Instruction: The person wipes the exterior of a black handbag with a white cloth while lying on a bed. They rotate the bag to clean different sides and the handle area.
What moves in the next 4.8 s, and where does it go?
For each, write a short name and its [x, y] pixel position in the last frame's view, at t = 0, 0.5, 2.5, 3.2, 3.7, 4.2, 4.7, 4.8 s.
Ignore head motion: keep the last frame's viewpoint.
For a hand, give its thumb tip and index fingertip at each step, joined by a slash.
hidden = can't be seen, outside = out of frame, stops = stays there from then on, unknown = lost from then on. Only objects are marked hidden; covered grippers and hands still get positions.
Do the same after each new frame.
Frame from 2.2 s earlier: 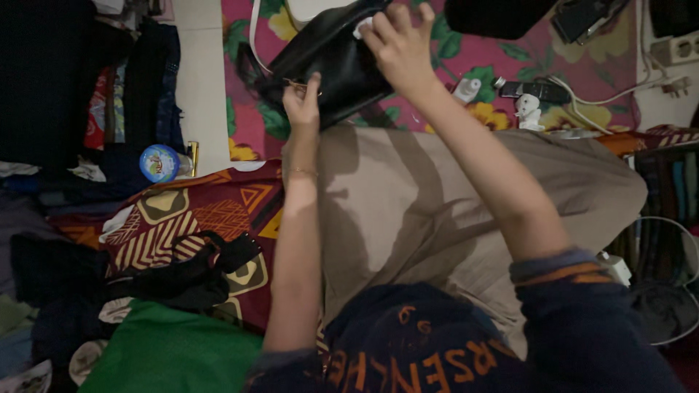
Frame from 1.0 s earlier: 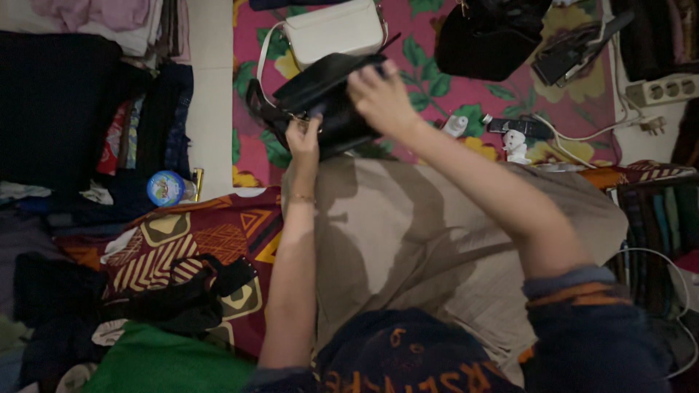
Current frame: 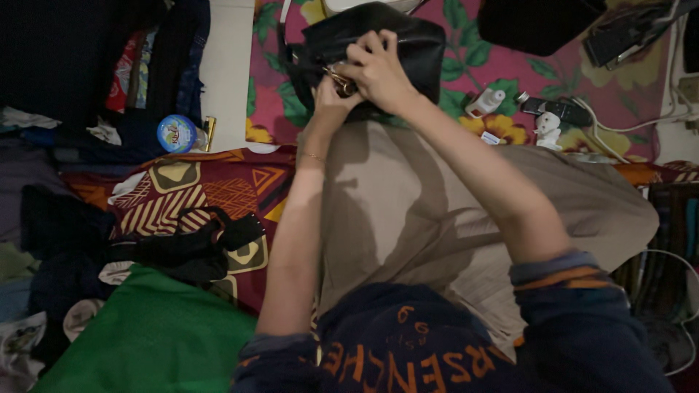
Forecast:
black leather handbag with gold clasp: [366, 58] [352, 63] [363, 56] [348, 54] [349, 54] [353, 56] [342, 55] [342, 55]
small white cloth: hidden hidden hidden [390, 3] [395, 4] [399, 6] [386, 23] [388, 16]
left hand: [366, 91]/[348, 70] [357, 85]/[341, 77] [353, 76]/[335, 85] [343, 71]/[328, 77] [347, 76]/[329, 82] [345, 72]/[328, 77] [339, 75]/[323, 80] [339, 74]/[323, 79]
right hand: [354, 78]/[341, 70] [386, 61]/[377, 50] outside [405, 9]/outside [360, 53]/[357, 42] [418, 21]/[411, 3] [397, 44]/[388, 26] [402, 31]/[401, 13]

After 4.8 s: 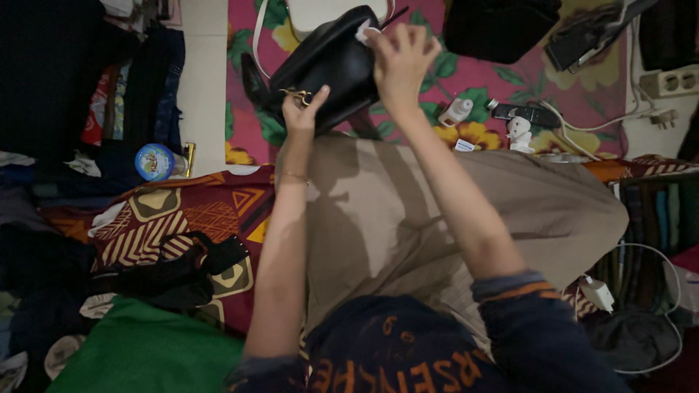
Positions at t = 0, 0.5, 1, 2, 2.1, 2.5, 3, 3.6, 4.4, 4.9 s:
black leather handbag with gold clasp: [325, 71] [350, 64] [354, 67] [385, 61] [383, 56] [385, 62] [383, 59] [338, 70] [348, 77] [354, 77]
small white cloth: [366, 33] [424, 39] [379, 44] [370, 81] [367, 80] [370, 85] [388, 85] [420, 73] [368, 94] [360, 100]
left hand: [323, 89]/[308, 94] [344, 98]/[329, 55] [354, 109]/[337, 59] [360, 106]/[356, 44] [362, 102]/[361, 41] [370, 64]/[364, 70] [366, 56]/[359, 57] [333, 88]/[300, 63] [351, 105]/[303, 59] [341, 81]/[316, 69]
right hand: [381, 47]/[378, 29] [430, 41]/[425, 37] [380, 55]/[385, 48] [381, 92]/[374, 80] [379, 91]/[368, 80] [381, 92]/[372, 87] [401, 90]/[396, 88] [429, 80]/[428, 74] [385, 107]/[373, 93] [368, 116]/[364, 101]

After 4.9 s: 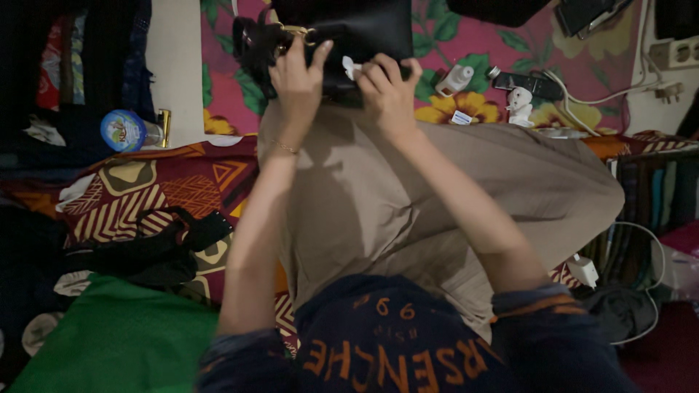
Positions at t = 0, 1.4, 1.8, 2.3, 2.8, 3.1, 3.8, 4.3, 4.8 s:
black leather handbag with gold clasp: [344, 42] [341, 42] [335, 33] [351, 25] [353, 24] [326, 22] [336, 30] stops
small white cloth: [351, 68] [370, 65] [413, 37] [317, 65] [322, 74] [356, 31] [365, 53] [334, 63] [319, 55]
left hand: [329, 46]/[302, 31] [321, 45]/[305, 49] [317, 37]/[315, 35] [328, 34]/[324, 31] [337, 39]/[337, 42] [307, 34]/[304, 37] [316, 35]/[310, 39] [322, 42]/[306, 48] [319, 36]/[314, 42]
right hand: [359, 86]/[355, 69] [374, 92]/[376, 65] [398, 55]/[416, 33] [314, 95]/[311, 53] [325, 93]/[328, 80] [359, 43]/[361, 33] [388, 66]/[374, 60] [349, 73]/[341, 68] [336, 67]/[324, 61]

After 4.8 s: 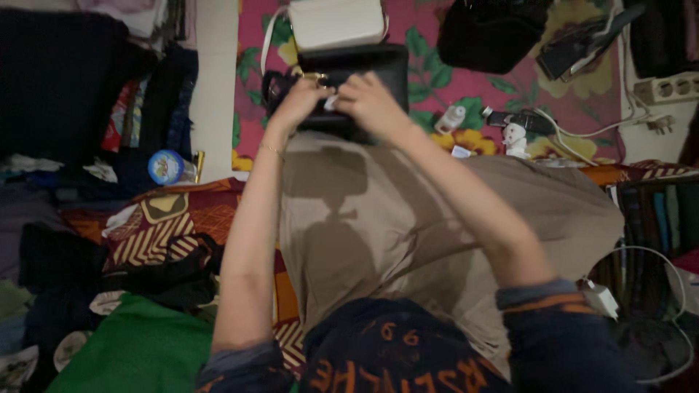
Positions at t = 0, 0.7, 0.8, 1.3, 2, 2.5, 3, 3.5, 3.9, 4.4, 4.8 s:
black leather handbag with gold clasp: [349, 85] [370, 84] [369, 84] [340, 85] [346, 88] [352, 88] [365, 92] [357, 82] [360, 91] [369, 86] [358, 83]
small white cloth: [331, 103] [411, 106] [437, 101] [316, 111] [374, 96] [323, 111] [335, 112] [346, 112] [355, 113] [391, 90] [383, 91]
left hand: [331, 90]/[326, 95] [354, 67]/[349, 81] [353, 63]/[346, 80] [317, 80]/[314, 99] [327, 77]/[320, 100] [329, 80]/[325, 101] [351, 74]/[341, 88] [339, 70]/[333, 89] [342, 75]/[329, 94] [356, 68]/[343, 88] [339, 70]/[332, 88]
right hand: [344, 112]/[334, 108] [424, 113]/[413, 111] [454, 109]/[439, 105] [324, 121]/[326, 115] [382, 102]/[378, 97] [340, 122]/[329, 117] [404, 115]/[408, 110] [336, 105]/[326, 100] [366, 116]/[360, 115] [409, 102]/[396, 93] [346, 116]/[336, 108]

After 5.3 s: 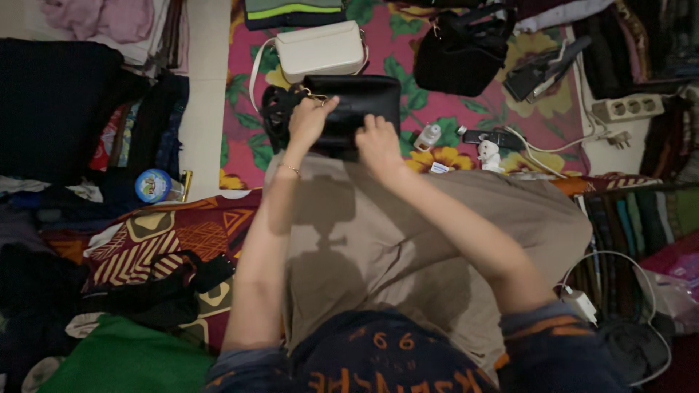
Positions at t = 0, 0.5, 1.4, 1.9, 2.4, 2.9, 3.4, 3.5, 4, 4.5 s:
black leather handbag with gold clasp: [349, 112] [354, 111] [347, 114] [343, 109] [343, 115] [341, 111] [330, 107] [337, 107] [338, 109] [329, 110]
small white cloth: [356, 117] [347, 119] [328, 123] [318, 125] [358, 137] [348, 118] [355, 126] [369, 126] [338, 119] [364, 130]
left hand: [338, 99]/[330, 113] [339, 96]/[331, 112] [330, 100]/[319, 121] [321, 101]/[317, 117] [324, 102]/[315, 123] [323, 97]/[314, 119] [313, 94]/[307, 113] [317, 92]/[310, 110] [322, 97]/[318, 109] [308, 101]/[298, 121]
right hand: [366, 142]/[367, 137] [367, 132]/[350, 124] [378, 138]/[382, 135] [333, 138]/[316, 132] [376, 150]/[363, 142] [370, 134]/[352, 119] [369, 142]/[356, 128] [386, 139]/[370, 126] [360, 135]/[343, 126] [382, 143]/[369, 138]

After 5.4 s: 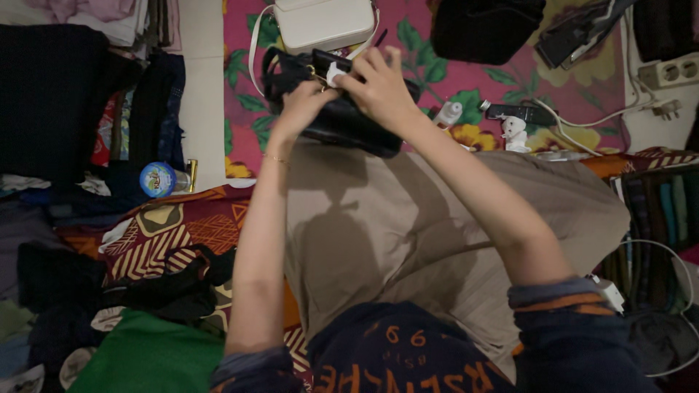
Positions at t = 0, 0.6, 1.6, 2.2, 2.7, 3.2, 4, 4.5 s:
black leather handbag with gold clasp: [349, 107] [356, 105] [359, 116] [360, 109] [363, 100] [362, 103] [366, 112] [365, 107]
small white cloth: [334, 74] [371, 83] [338, 86] [379, 87] [352, 60] [327, 62] [402, 33] [396, 33]
left hand: [336, 92]/[334, 94] [341, 95]/[331, 107] [340, 111]/[339, 111] [356, 105]/[341, 108] [350, 98]/[337, 102] [346, 102]/[343, 99] [359, 102]/[345, 98] [359, 98]/[342, 104]
right hand: [351, 88]/[340, 79] [379, 92]/[375, 88] [347, 104]/[338, 85] [384, 111]/[376, 91] [367, 78]/[356, 66] [342, 84]/[331, 66] [418, 32]/[410, 28] [412, 35]/[404, 28]

